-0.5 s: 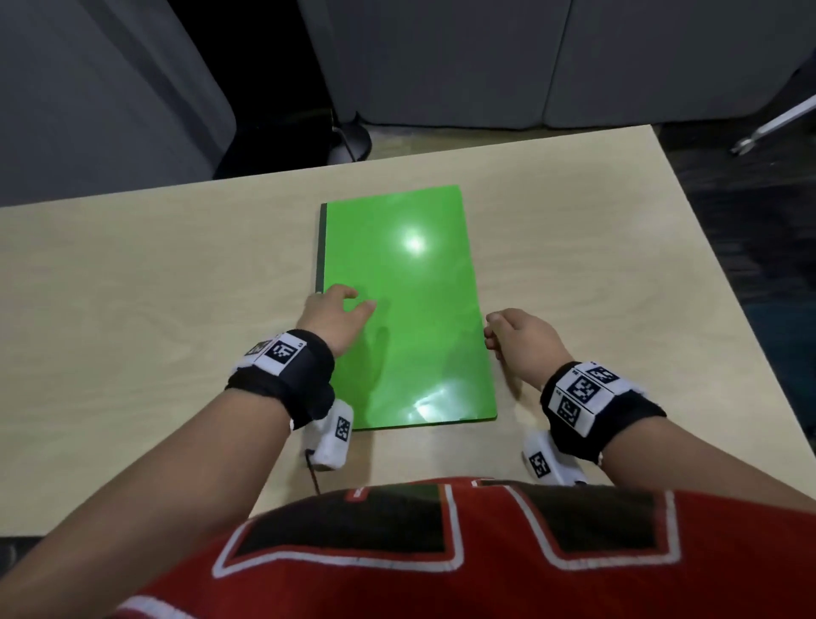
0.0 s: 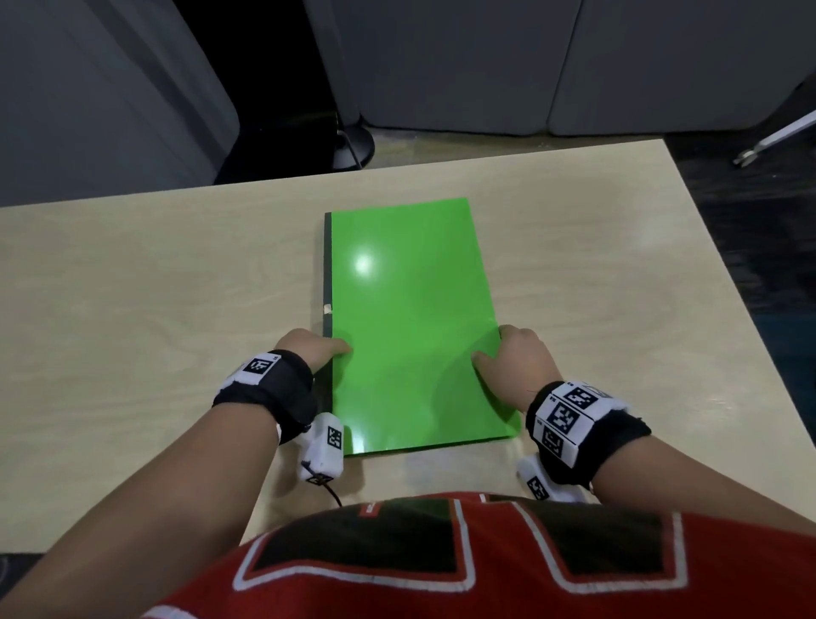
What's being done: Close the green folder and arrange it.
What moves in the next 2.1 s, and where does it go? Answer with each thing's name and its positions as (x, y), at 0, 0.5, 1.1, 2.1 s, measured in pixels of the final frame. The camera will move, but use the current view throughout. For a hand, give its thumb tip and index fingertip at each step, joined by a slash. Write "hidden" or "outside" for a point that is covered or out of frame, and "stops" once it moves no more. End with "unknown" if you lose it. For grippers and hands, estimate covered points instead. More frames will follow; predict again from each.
green folder with dark spine: (413, 322) (410, 283) (274, 301) (208, 328)
left hand: (353, 343)/(331, 354) (351, 341)/(334, 294) (206, 325)/(199, 309) (141, 345)/(125, 343)
right hand: (480, 352)/(498, 345) (484, 335)/(494, 330) (353, 322)/(353, 337) (270, 349)/(286, 344)

